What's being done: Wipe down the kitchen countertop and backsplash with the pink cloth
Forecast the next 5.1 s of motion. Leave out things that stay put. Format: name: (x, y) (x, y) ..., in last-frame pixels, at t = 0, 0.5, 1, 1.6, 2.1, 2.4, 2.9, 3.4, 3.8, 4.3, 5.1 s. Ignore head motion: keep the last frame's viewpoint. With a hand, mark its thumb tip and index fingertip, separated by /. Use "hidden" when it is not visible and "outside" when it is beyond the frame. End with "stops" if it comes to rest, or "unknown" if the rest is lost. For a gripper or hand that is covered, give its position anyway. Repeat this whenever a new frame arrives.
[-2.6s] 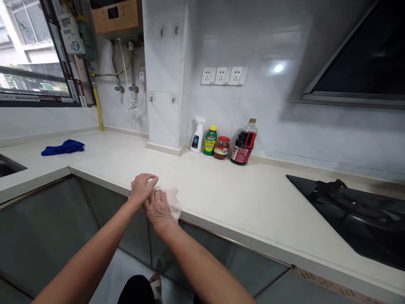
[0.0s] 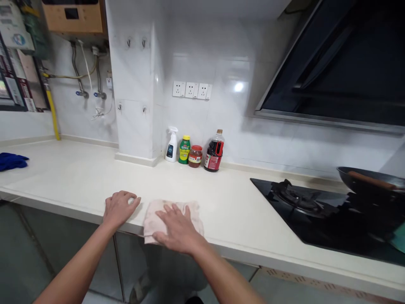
pink cloth: (172, 222) (261, 227) (193, 187) (219, 221) (225, 182) (190, 180) (144, 191) (193, 192) (161, 187) (146, 222) (291, 258)
left hand: (139, 199)/(137, 200) (142, 201)/(139, 195) (141, 197)/(139, 195) (141, 201)/(140, 200) (141, 202)/(143, 198) (140, 202)/(142, 197) (130, 198)/(131, 189) (134, 199)/(137, 195) (133, 196)/(134, 191) (131, 191)/(134, 191) (136, 193)/(134, 195)
right hand: (154, 235)/(157, 213) (249, 230)/(247, 216) (181, 187)/(185, 182) (219, 226)/(215, 212) (212, 179)/(216, 177) (182, 179)/(185, 174) (134, 198)/(135, 188) (188, 196)/(188, 189) (153, 189)/(157, 182) (137, 237)/(130, 218) (299, 275)/(283, 254)

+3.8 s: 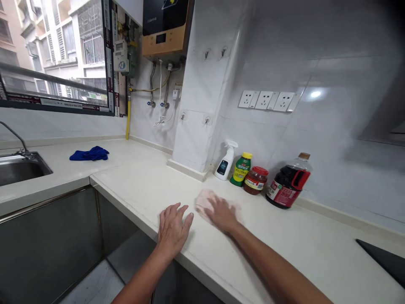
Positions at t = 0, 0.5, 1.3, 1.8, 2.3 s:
pink cloth: (215, 208) (201, 253) outside outside (310, 246)
left hand: (190, 215)/(189, 207) (187, 207)/(187, 206) (193, 212)/(187, 210) (193, 216)/(190, 213) (196, 216)/(190, 215)
right hand: (207, 209)/(210, 200) (189, 269)/(184, 241) outside outside (287, 230)/(293, 225)

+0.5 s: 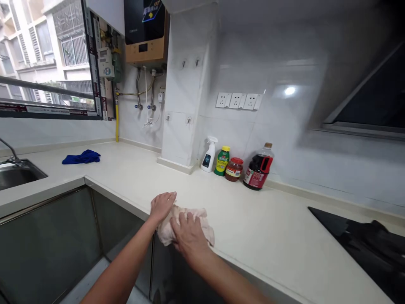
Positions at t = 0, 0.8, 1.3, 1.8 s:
pink cloth: (185, 227) outside outside (269, 214)
left hand: (173, 193)/(175, 194) (178, 197)/(174, 198) (179, 200)/(177, 199) (181, 200)/(177, 201)
right hand: (176, 240)/(172, 220) outside (341, 303)/(323, 270) (253, 204)/(259, 201)

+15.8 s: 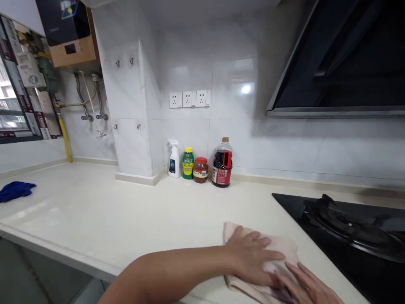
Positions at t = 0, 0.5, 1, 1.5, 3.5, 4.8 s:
pink cloth: (261, 263) (143, 210) (195, 206) outside (188, 300) (200, 286)
left hand: (285, 284)/(282, 253) (155, 206)/(150, 198) (209, 205)/(202, 197) outside outside/(166, 285) (133, 224)/(132, 224)

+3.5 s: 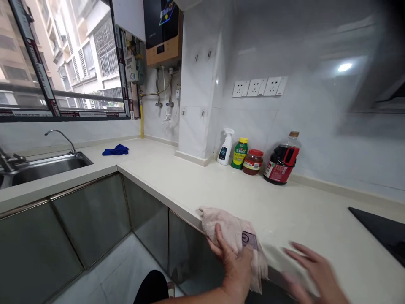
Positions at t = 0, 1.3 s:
pink cloth: (234, 241) (246, 235)
left hand: (247, 249)/(217, 227) (194, 183)/(191, 184)
right hand: (270, 274)/(266, 249) (229, 241)/(224, 227)

